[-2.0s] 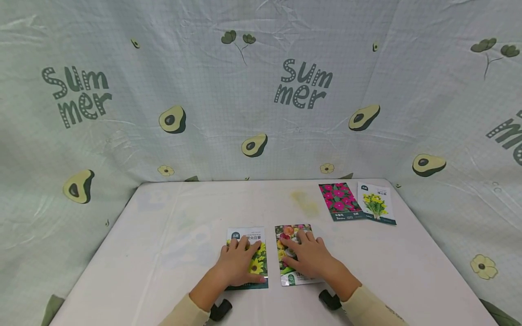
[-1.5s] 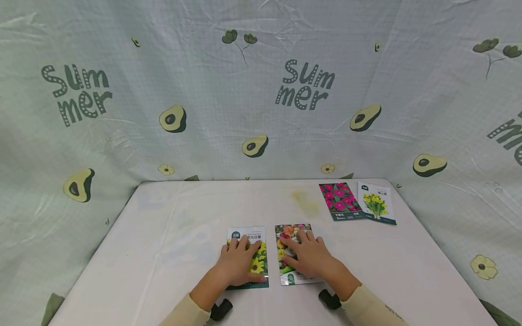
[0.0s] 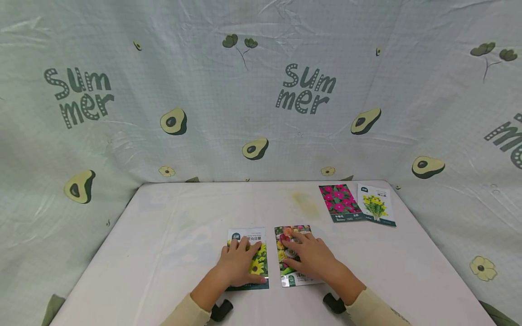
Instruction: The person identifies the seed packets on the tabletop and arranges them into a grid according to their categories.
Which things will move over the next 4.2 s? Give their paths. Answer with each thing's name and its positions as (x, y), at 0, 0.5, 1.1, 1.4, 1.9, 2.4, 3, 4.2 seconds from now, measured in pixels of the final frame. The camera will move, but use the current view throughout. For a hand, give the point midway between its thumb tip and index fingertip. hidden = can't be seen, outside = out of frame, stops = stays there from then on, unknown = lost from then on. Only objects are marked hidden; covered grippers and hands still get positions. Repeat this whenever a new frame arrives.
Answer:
right hand: (279, 252) (279, 252) (278, 252) (278, 252) (285, 242) (304, 219) (330, 200) (328, 207)

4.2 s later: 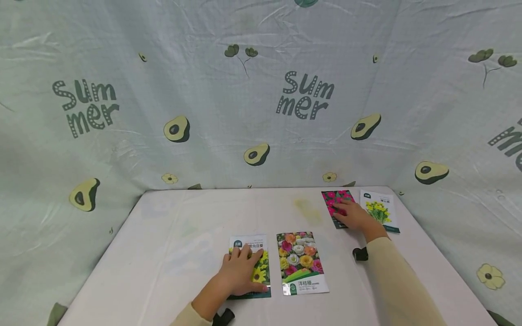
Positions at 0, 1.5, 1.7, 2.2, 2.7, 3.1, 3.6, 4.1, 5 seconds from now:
pink flower seed packet: (343, 208) (335, 206) (333, 206) (327, 207) (321, 207) (318, 207) (313, 206) (307, 205) (302, 205)
right hand: (330, 210) (321, 208) (319, 209) (313, 209) (308, 210) (305, 209) (300, 208) (295, 207) unknown

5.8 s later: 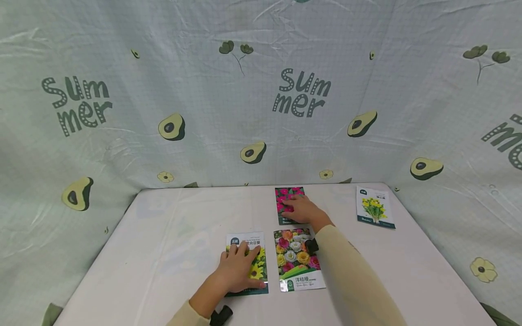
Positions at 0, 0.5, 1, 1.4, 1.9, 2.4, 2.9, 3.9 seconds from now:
pink flower seed packet: (291, 206) (287, 206) (283, 206) (280, 206) (276, 206) (272, 206) (268, 206) (262, 207)

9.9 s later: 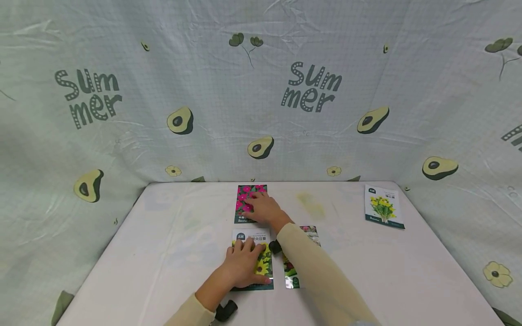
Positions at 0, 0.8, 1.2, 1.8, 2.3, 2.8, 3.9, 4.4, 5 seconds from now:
right hand: (240, 207) (242, 207) (242, 207) (242, 209) (243, 207) (253, 202) (306, 201) (344, 202) (369, 204)

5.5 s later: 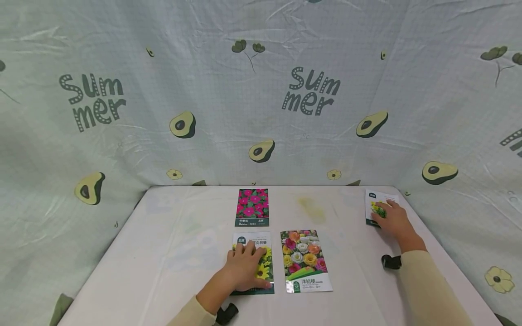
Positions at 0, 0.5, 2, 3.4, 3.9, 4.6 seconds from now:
white dandelion seed packet: (384, 211) (384, 210) (380, 211) (372, 214) (365, 212) (354, 211)
right hand: (372, 210) (372, 210) (366, 209) (355, 212) (350, 211) (337, 210)

